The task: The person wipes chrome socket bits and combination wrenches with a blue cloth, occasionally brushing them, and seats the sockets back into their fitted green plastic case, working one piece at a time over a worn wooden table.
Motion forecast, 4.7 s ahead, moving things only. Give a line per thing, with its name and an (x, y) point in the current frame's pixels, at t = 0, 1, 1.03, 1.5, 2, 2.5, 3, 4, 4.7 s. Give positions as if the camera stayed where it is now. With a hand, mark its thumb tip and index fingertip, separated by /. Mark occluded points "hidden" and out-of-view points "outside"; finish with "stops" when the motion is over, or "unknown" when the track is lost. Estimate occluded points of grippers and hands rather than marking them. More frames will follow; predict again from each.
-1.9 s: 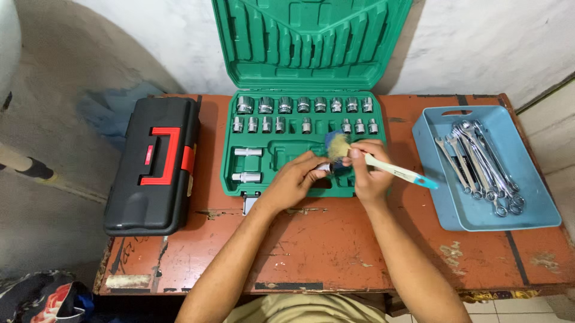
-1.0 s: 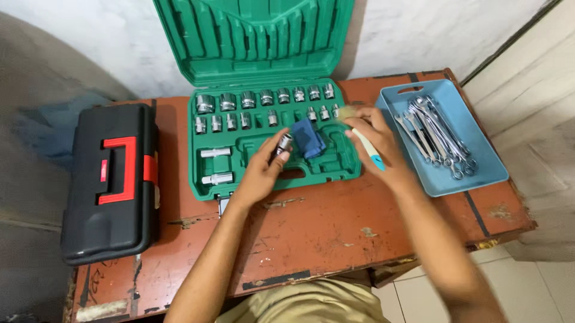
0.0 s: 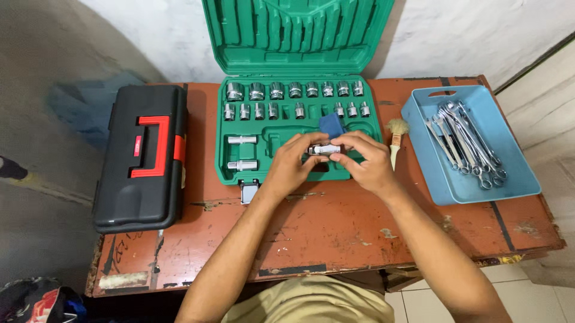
folded blue cloth: (332, 127) (331, 133) (332, 132) (316, 122) (310, 136) (308, 142) (307, 143) (328, 133) (323, 141)
chrome universal joint socket: (324, 150) (286, 124) (285, 123) (284, 128) (294, 133) (296, 137) (298, 137) (301, 141) (300, 133)
left hand: (325, 158)/(325, 135) (286, 125)/(289, 111) (285, 125)/(289, 111) (278, 125)/(284, 107) (288, 131)/(298, 114) (279, 126)/(305, 120) (281, 128)/(306, 121) (288, 130)/(308, 129) (290, 131)/(305, 123)
right hand: (333, 156)/(335, 141) (337, 131)/(345, 118) (335, 132)/(343, 118) (327, 119)/(326, 109) (307, 138)/(311, 133) (299, 147)/(305, 141) (301, 149)/(308, 143) (318, 135)/(325, 134) (314, 142)/(320, 140)

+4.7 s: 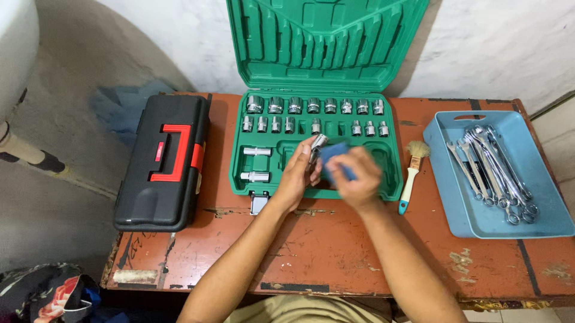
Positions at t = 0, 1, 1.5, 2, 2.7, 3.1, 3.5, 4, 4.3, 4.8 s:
folded blue cloth: (336, 161) (343, 157) (351, 155) (352, 152) (354, 146) (348, 150) (348, 150) (365, 141) (334, 159) (329, 162)
chrome universal joint socket: (315, 149) (319, 161) (328, 167) (331, 170) (326, 161) (324, 161) (324, 161) (330, 158) (321, 155) (318, 154)
left hand: (305, 147)/(322, 139) (308, 150)/(329, 155) (319, 159)/(339, 162) (325, 162)/(340, 158) (314, 155)/(334, 158) (312, 155)/(330, 151) (315, 156)/(330, 153) (316, 155)/(333, 152) (312, 153)/(330, 151) (309, 150)/(323, 160)
right hand: (328, 159)/(334, 159) (331, 158)/(340, 154) (343, 153)/(350, 149) (345, 152)/(349, 149) (344, 146)/(352, 143) (338, 151)/(345, 148) (339, 149)/(345, 147) (357, 138)/(362, 137) (322, 160)/(331, 158) (319, 163)/(328, 160)

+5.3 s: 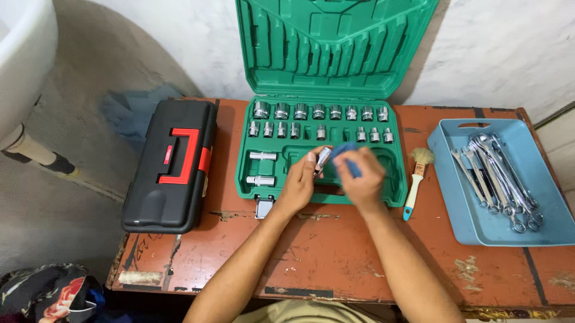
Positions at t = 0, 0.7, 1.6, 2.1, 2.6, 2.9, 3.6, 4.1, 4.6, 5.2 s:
folded blue cloth: (347, 158) (347, 157) (327, 171) (330, 168) (326, 172) (356, 163) (339, 166) (353, 160) (360, 160) (325, 174)
left hand: (312, 154)/(331, 149) (313, 155)/(330, 157) (302, 151)/(325, 145) (307, 157)/(328, 150) (309, 154)/(328, 155) (312, 156)/(335, 157) (316, 155)/(331, 165) (321, 157)/(333, 171) (316, 158)/(333, 155) (310, 156)/(329, 151)
right hand: (338, 158)/(342, 158) (336, 163)/(342, 155) (319, 178)/(325, 172) (322, 170)/(328, 166) (320, 177)/(325, 174) (344, 162)/(350, 160) (325, 166)/(332, 162) (341, 160)/(347, 157) (346, 158)/(352, 155) (322, 175)/(327, 173)

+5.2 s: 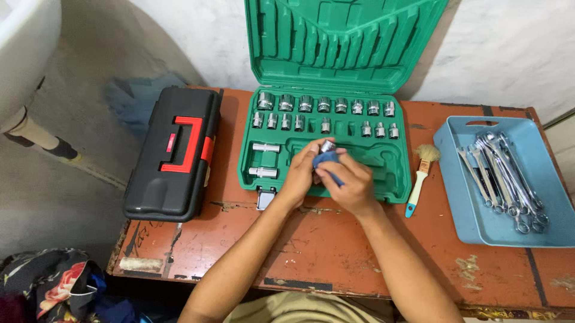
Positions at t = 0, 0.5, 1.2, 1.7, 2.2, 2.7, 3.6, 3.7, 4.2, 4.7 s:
folded blue cloth: (327, 165) (333, 163) (356, 151) (335, 162) (327, 166) (327, 169) (352, 151) (335, 162) (330, 165) (330, 166)
chrome universal joint socket: (324, 152) (324, 152) (331, 162) (326, 157) (329, 155) (327, 157) (320, 154) (317, 152) (321, 152) (322, 156)
left hand: (312, 147)/(331, 142) (317, 145)/(330, 143) (326, 158)/(339, 154) (317, 153)/(333, 152) (311, 147)/(332, 151) (310, 146)/(334, 153) (311, 144)/(332, 149) (309, 144)/(329, 144) (310, 148)/(330, 147) (314, 150)/(334, 156)
right hand: (324, 166)/(329, 164) (329, 162)/(334, 160) (344, 149)/(350, 148) (327, 161)/(332, 158) (319, 171)/(322, 169) (320, 172)/(325, 170) (337, 153)/(343, 150) (327, 161)/(333, 158) (318, 169)/(324, 165) (324, 166)/(329, 163)

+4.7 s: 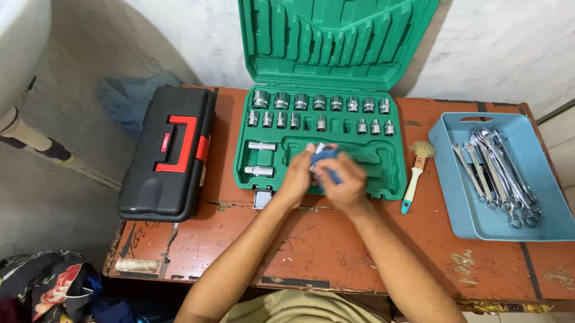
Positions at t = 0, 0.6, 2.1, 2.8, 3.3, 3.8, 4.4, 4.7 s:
folded blue cloth: (326, 163) (318, 169) (348, 124) stops
chrome universal joint socket: (318, 153) (314, 155) (336, 162) (392, 162) (401, 170) (387, 162) (400, 168) (398, 169)
left hand: (309, 148)/(330, 154) (303, 137)/(323, 143) (338, 171)/(336, 141) (391, 173)/(393, 149) (398, 176)/(403, 157) (391, 167)/(382, 150) (392, 173)/(395, 158) (384, 176)/(393, 157)
right hand: (320, 164)/(325, 161) (309, 173)/(315, 171) (345, 162)/(347, 150) (405, 163)/(406, 152) (404, 176)/(406, 162) (384, 180)/(391, 157) (404, 174)/(404, 164) (399, 178)/(401, 164)

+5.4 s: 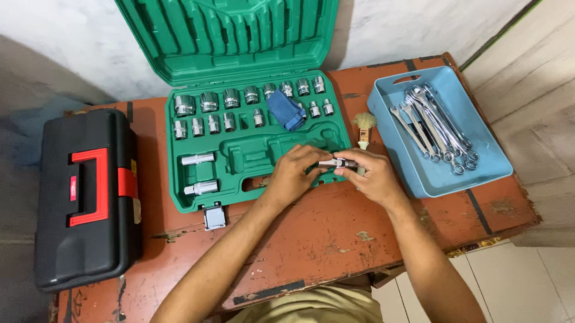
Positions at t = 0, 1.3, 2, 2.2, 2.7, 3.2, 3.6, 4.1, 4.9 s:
chrome universal joint socket: (338, 163) (330, 164) (327, 168) (326, 168) (326, 170) (339, 169) stops
chrome combination wrench: hidden hidden hidden hidden hidden hidden hidden (444, 119) (407, 105)
left hand: (323, 172)/(329, 157) (304, 166)/(307, 155) (301, 172)/(313, 168) (301, 172)/(312, 168) (300, 174)/(309, 171) (328, 163)/(340, 158) (405, 132)/(411, 127) (401, 134)/(405, 129) (366, 108)/(360, 84)
right hand: (335, 172)/(336, 153) (342, 170)/(334, 160) (343, 173)/(334, 161) (342, 173)/(333, 161) (340, 173)/(333, 164) (410, 145)/(407, 135) (445, 132)/(444, 122) (436, 133)/(445, 127) (421, 115)/(423, 111)

